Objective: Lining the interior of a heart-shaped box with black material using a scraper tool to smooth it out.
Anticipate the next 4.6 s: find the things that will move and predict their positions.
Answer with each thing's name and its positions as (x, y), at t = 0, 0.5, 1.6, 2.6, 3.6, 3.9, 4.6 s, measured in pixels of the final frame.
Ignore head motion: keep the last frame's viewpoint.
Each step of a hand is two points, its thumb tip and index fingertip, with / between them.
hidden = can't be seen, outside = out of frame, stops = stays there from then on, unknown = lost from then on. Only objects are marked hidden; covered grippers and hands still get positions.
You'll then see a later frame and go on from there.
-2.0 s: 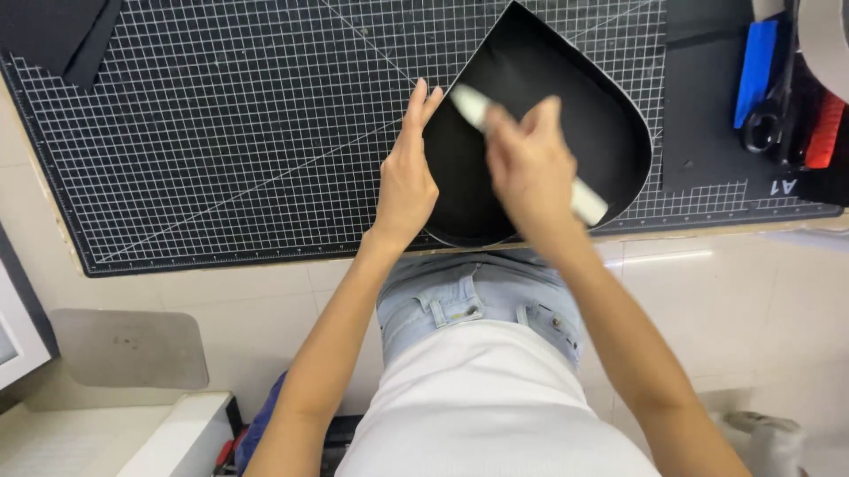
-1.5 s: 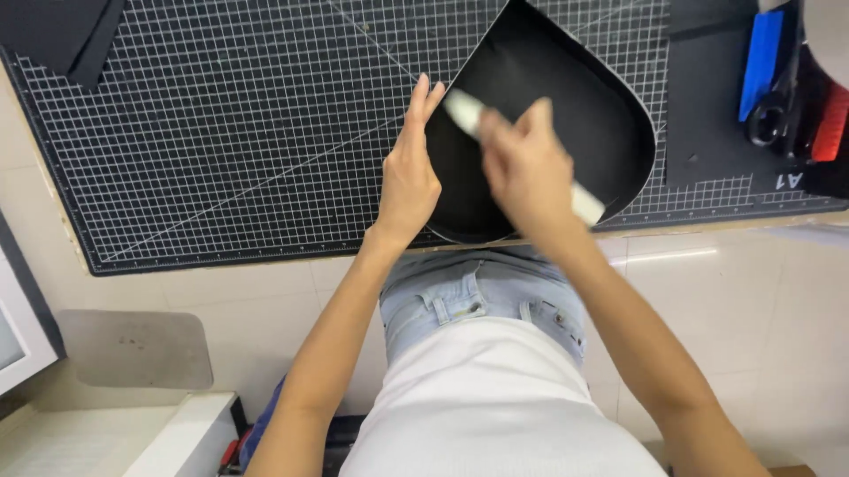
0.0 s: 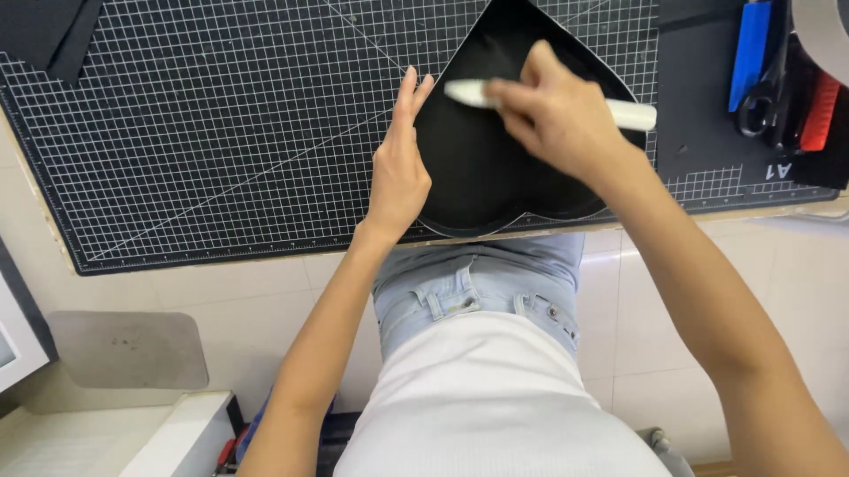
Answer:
black-lined heart-shaped box: (525, 130) (525, 130) (527, 181) (538, 295) (535, 300) (536, 300) (541, 311)
white bone folder: (550, 103) (569, 98) (670, 67) (700, 175) stops
left hand: (406, 149)/(410, 73) (405, 153)/(412, 74) (415, 214)/(418, 165) (495, 246)/(482, 175) (484, 251)/(461, 184) (486, 253)/(465, 186) (505, 305)/(460, 213)
right hand: (502, 113)/(488, 87) (523, 88)/(516, 67) (652, 99)/(661, 59) (575, 226)/(539, 208) (566, 233)/(531, 212) (567, 235)/(533, 214) (589, 264)/(545, 234)

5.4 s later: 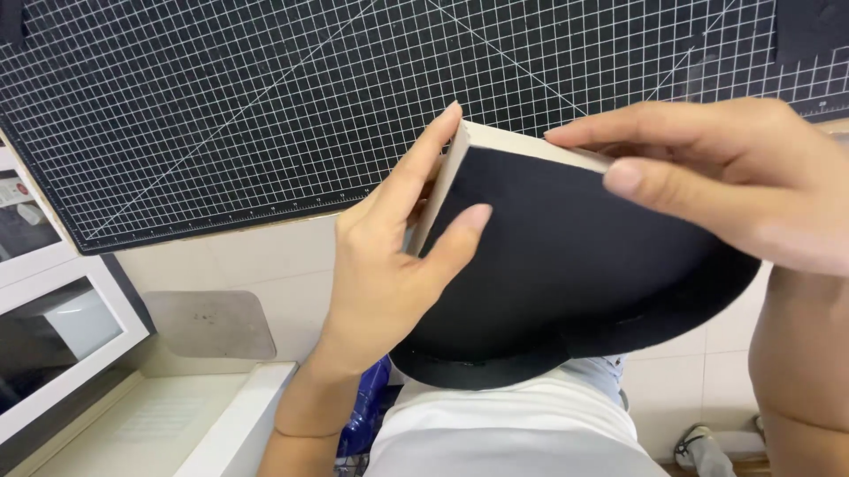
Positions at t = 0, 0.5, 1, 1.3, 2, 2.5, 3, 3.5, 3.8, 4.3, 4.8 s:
black-lined heart-shaped box: (560, 262) (492, 172) (478, 132) (470, 109) (469, 97) (470, 98) (471, 97) (479, 102) (493, 99) (542, 78) (547, 79)
white bone folder: outside outside outside (564, 88) (536, 55) (538, 53) (533, 35) (528, 50) (523, 55) (540, 61) (536, 58)
left hand: (481, 211)/(448, 114) (460, 72)/(469, 54) unknown
right hand: (620, 175)/(556, 136) (643, 20)/(624, 15) outside (541, 75)/(522, 16) (515, 35)/outside (522, 29)/(507, 2) (517, 17)/outside (518, 24)/outside (512, 29)/outside (521, 23)/outside (514, 22)/outside

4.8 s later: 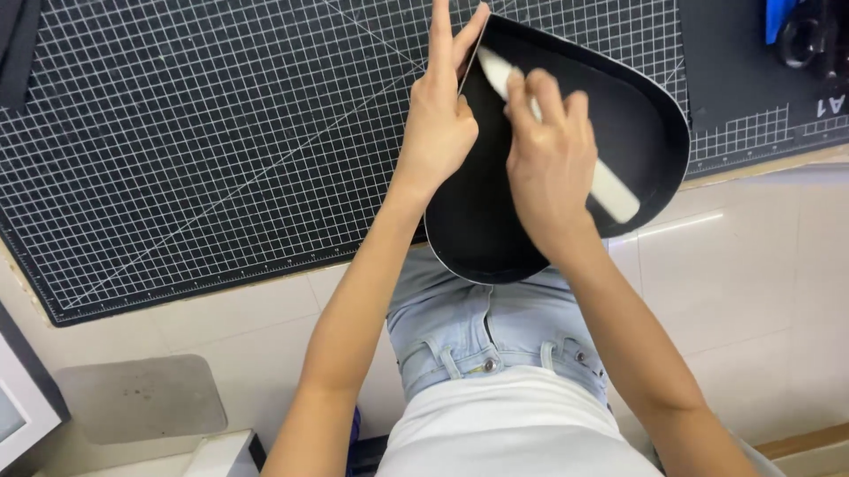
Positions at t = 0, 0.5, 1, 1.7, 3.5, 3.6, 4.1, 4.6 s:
black-lined heart-shaped box: (545, 143) (547, 145) (549, 143) (491, 169) (536, 79) (546, 72) stops
white bone folder: (557, 134) (553, 144) (570, 132) (618, 112) (666, 41) stops
blue squeegee scraper: (777, 19) (777, 19) (777, 19) (777, 19) outside (556, 112) (482, 158) (502, 150)
left hand: (455, 109)/outside (459, 107)/outside (472, 72)/outside (490, 53)/(504, 23) (444, 181)/(421, 142) (460, 180)/(438, 158) (475, 180)/(453, 171) (477, 180)/(452, 172)
right hand: (517, 101)/(516, 73) (513, 117)/(512, 87) (524, 114)/(513, 86) (571, 87)/(556, 70) (699, 49)/(685, 45) (576, 123)/(560, 117) (473, 166)/(476, 154) (491, 157)/(499, 148)

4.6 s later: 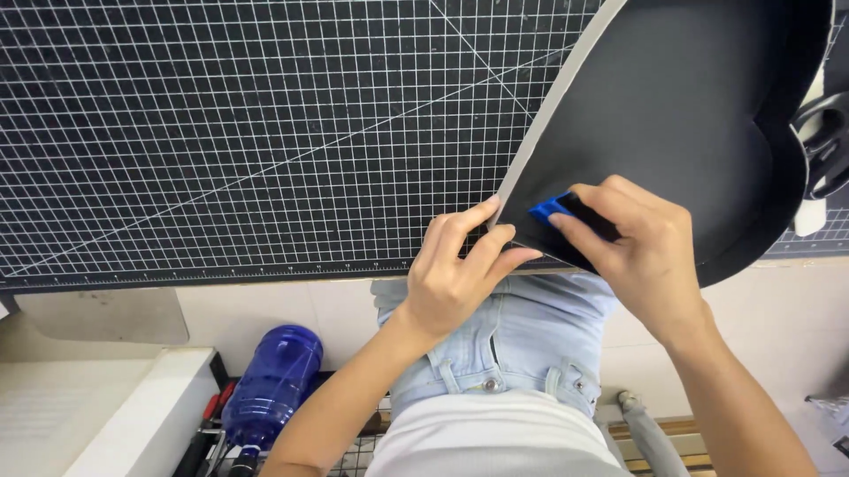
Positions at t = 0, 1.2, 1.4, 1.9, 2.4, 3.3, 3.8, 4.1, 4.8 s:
black-lined heart-shaped box: (670, 148) (665, 158) (660, 159) (664, 165) (659, 163) (657, 170) (657, 168) (661, 163) (664, 160)
blue squeegee scraper: (573, 216) (563, 212) (563, 199) (624, 218) (587, 216) (545, 194) (636, 142) (689, 26) (648, 93)
left hand: (539, 252)/(509, 230) (532, 258)/(505, 237) (534, 257)/(506, 239) (524, 242)/(500, 226) (525, 244)/(501, 223) (528, 248)/(501, 227) (537, 259)/(508, 246) (561, 278)/(521, 270) (557, 280)/(511, 272)
right hand: (555, 215)/(566, 206) (543, 218)/(549, 201) (549, 203)/(559, 181) (617, 236)/(639, 176) (581, 230)/(595, 170) (540, 208)/(551, 142) (636, 137)/(657, 97) (701, 46)/(692, 3) (620, 96)/(609, 69)

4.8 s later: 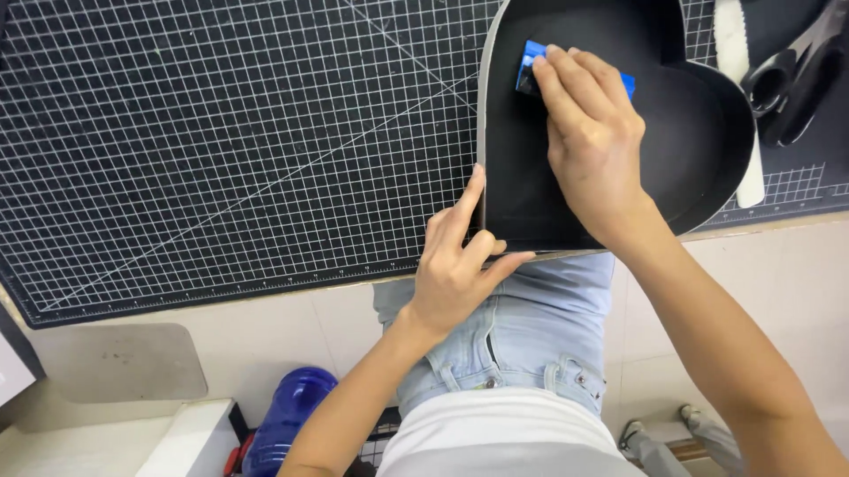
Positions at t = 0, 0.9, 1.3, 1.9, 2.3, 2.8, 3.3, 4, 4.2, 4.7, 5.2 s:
black-lined heart-shaped box: (604, 133) (607, 138) (608, 137) (567, 119) (543, 108) (548, 106) (545, 107) (545, 113) (547, 112) (620, 142) (595, 126)
blue squeegee scraper: (574, 77) (563, 192) (562, 215) (686, 173) (554, 120) (530, 124) (514, 143) (522, 180) (546, 176) (595, 92) (606, 148)
right hand: (556, 85)/(540, 63) (549, 222)/(525, 200) (566, 235)/(525, 225) (711, 197)/(719, 168) (540, 133)/(522, 110) (508, 145)/(491, 116) (488, 163)/(470, 140) (517, 216)/(484, 212) (552, 221)/(510, 217) (612, 126)/(596, 80) (592, 167)/(575, 138)

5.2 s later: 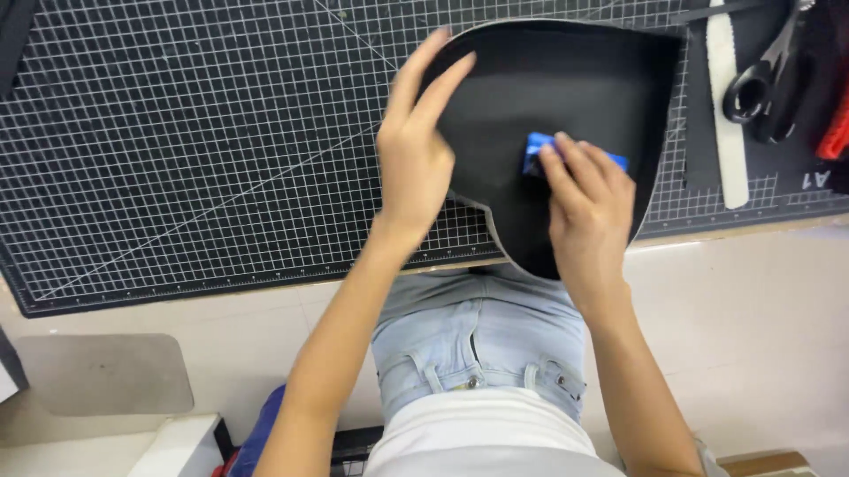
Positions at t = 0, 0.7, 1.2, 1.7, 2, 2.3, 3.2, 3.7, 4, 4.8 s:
black-lined heart-shaped box: (557, 135) (538, 162) (533, 161) (531, 164) (531, 164) (534, 167) (521, 181) (517, 171) (509, 167) (509, 161)
white bone folder: (727, 103) (727, 103) (727, 103) (727, 103) (727, 103) (727, 103) (720, 104) (733, 71) (552, 151) (543, 161)
blue squeegee scraper: (574, 159) (508, 141) (489, 179) (495, 191) (511, 194) (538, 187) (664, 92) stops
left hand: (427, 128)/(472, 61) (415, 235)/(381, 195) (414, 236)/(383, 195) (415, 238)/(380, 197) (416, 244)/(379, 204) (416, 247)/(380, 206) (429, 275)/(420, 240) (399, 177)/(408, 107) (411, 169)/(373, 94) (403, 156)/(362, 94)
right hand: (560, 175)/(543, 147) (502, 161)/(493, 127) (471, 202)/(447, 179) (514, 218)/(466, 225) (534, 229)/(487, 234) (571, 219)/(517, 230) (707, 98)/(744, 74) (699, 78)/(684, 74) (504, 151)/(477, 125) (492, 155)/(474, 133)

